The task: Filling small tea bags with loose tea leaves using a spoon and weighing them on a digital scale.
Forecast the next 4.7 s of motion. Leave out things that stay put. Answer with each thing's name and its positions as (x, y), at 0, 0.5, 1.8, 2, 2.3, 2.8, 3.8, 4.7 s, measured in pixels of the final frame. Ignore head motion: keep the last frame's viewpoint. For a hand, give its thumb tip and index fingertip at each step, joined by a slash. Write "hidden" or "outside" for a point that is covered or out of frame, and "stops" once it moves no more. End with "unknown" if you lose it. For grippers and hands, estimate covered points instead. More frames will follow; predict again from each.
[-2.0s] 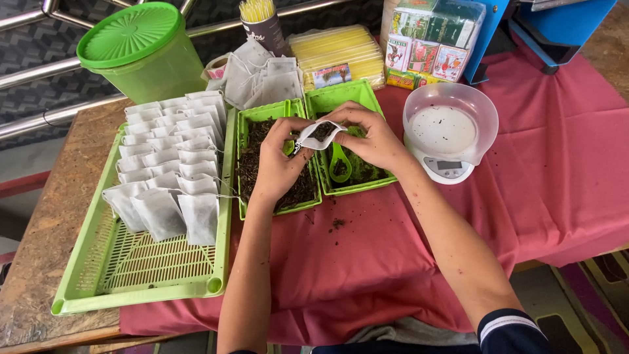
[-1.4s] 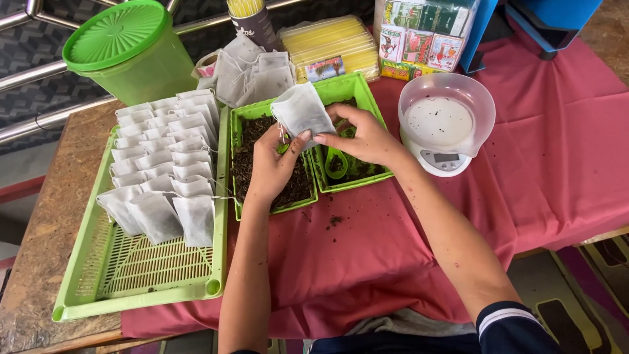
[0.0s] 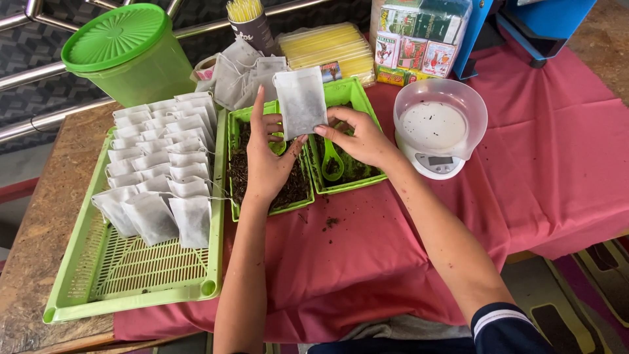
left hand: (303, 134)/(257, 91) (294, 131)/(257, 91) (300, 127)/(298, 126) (296, 125)/(297, 126) (297, 126)/(297, 126) (298, 126)/(298, 125) (304, 127)/(299, 130) (289, 142)/(288, 123)

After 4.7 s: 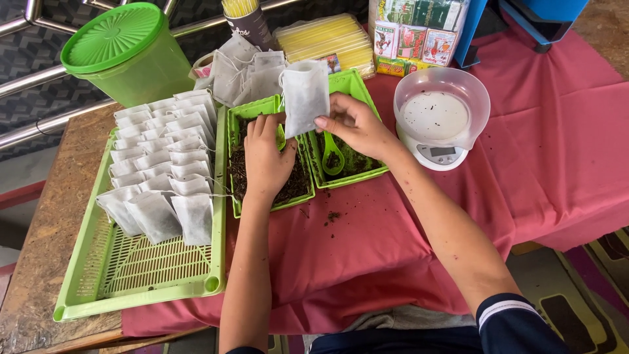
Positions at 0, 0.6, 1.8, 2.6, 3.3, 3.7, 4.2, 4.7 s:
filled white tea bag: (306, 97) (308, 98) (325, 82) (327, 77) (327, 77) (308, 96) (307, 97) (296, 125)
left hand: (287, 139)/(285, 119) (289, 134)/(283, 118) (307, 140)/(302, 113) (308, 141)/(305, 111) (307, 141)/(306, 112) (309, 143)/(305, 120) (303, 124)/(287, 110) (297, 142)/(286, 136)
right hand: (318, 119)/(315, 114) (316, 123)/(317, 116) (327, 106)/(341, 107) (330, 98)/(346, 102) (331, 99)/(345, 102) (318, 118)/(330, 119) (320, 118)/(325, 115) (319, 116)/(319, 114)

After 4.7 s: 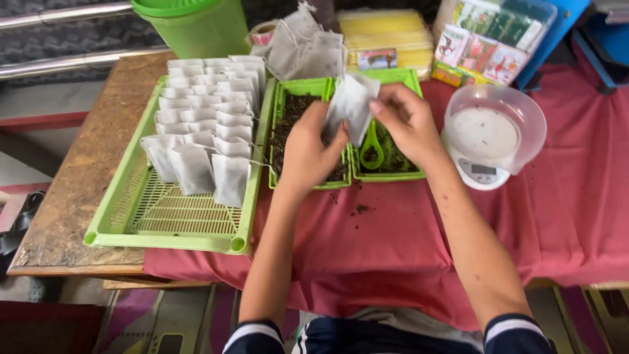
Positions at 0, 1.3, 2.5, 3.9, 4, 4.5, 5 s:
filled white tea bag: (351, 108) (160, 164) (168, 168) stops
white drawstring tea bag: hidden hidden (328, 41) (368, 101) (364, 98) (366, 94) (359, 93)
left hand: (347, 125)/(337, 117) (157, 176)/(143, 158) (309, 50)/(304, 47) (356, 110)/(351, 112) (349, 103)/(345, 108) (350, 105)/(346, 109) (358, 110)/(353, 110)
right hand: (374, 105)/(373, 103) (219, 141)/(210, 117) (369, 90)/(370, 72) (364, 106)/(374, 89) (361, 110)/(371, 88) (368, 102)/(369, 105) (364, 113)/(370, 119)

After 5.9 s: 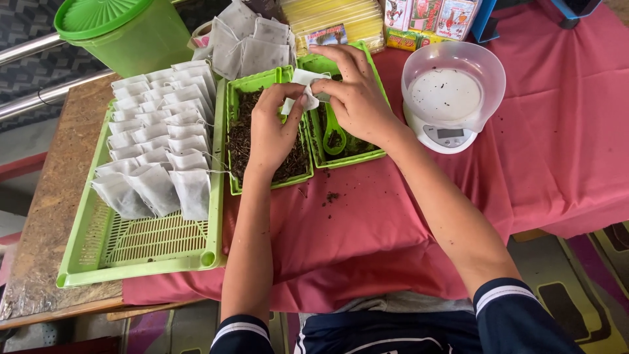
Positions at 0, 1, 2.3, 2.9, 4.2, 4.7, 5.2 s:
white drawstring tea bag: (306, 90) (308, 96) (307, 96) (303, 88) (228, 81) (219, 84) (227, 91)
green plastic spoon: hidden hidden hidden hidden (277, 88) (253, 95) (278, 110)
left hand: (303, 97)/(305, 92) (296, 95)/(302, 80) (294, 91)/(296, 88) (290, 87)/(285, 67) (216, 88)/(215, 81) (210, 88)/(208, 80) (217, 89)/(216, 78)
right hand: (336, 87)/(316, 91) (315, 96)/(320, 92) (319, 93)/(320, 88) (320, 86)/(308, 82) (284, 66)/(283, 70) (280, 90)/(269, 94) (282, 107)/(281, 107)

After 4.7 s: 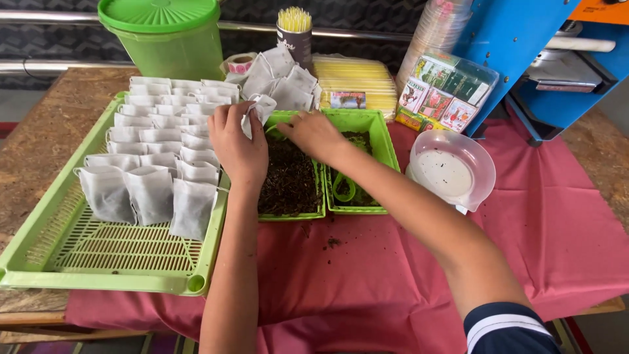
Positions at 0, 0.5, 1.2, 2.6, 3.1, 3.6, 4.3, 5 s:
white drawstring tea bag: (258, 111) (263, 119) (275, 131) (292, 142) (291, 146) (289, 151) (288, 150) (298, 148)
green plastic spoon: (276, 129) (298, 149) (314, 127) (315, 114) (309, 117) (308, 125) (302, 129) (329, 130)
left hand: (248, 112)/(251, 105) (253, 115)/(257, 105) (272, 131)/(277, 124) (302, 151)/(300, 114) (303, 153)/(298, 113) (296, 158)/(298, 111) (293, 159)/(301, 109) (320, 157)/(303, 99)
right hand: (301, 131)/(290, 132) (301, 147)/(299, 146) (329, 119)/(330, 125) (315, 111)/(311, 110) (304, 105)/(303, 126) (299, 122)/(296, 146) (291, 132)/(298, 133) (327, 123)/(323, 133)

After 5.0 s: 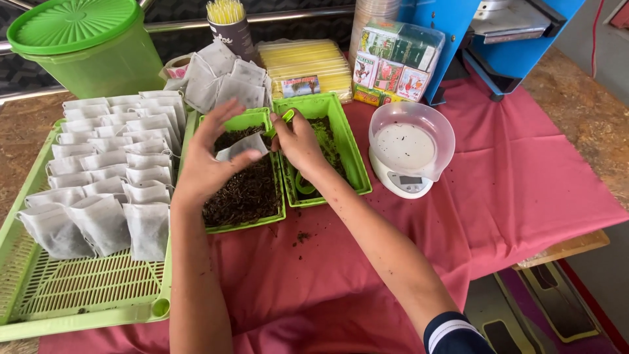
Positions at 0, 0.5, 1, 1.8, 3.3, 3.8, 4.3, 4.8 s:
white drawstring tea bag: (242, 149) (245, 149) (231, 139) (205, 131) (220, 141) (229, 143) (237, 150) (241, 151)
green plastic spoon: (278, 123) (260, 131) (251, 127) (250, 135) (271, 145) (274, 127) (268, 132) (264, 138)
left hand: (265, 155)/(237, 96) (261, 161)/(245, 142) (250, 145)/(230, 136) (219, 131)/(202, 128) (229, 148)/(211, 135) (242, 151)/(229, 134) (251, 159)/(236, 132) (251, 164)/(242, 128)
right hand: (274, 115)/(273, 127) (250, 126)/(251, 131) (254, 123)/(249, 122) (262, 115)/(260, 121) (273, 130)/(270, 139) (303, 101)/(292, 112) (295, 100)/(282, 115) (283, 111)/(275, 124)

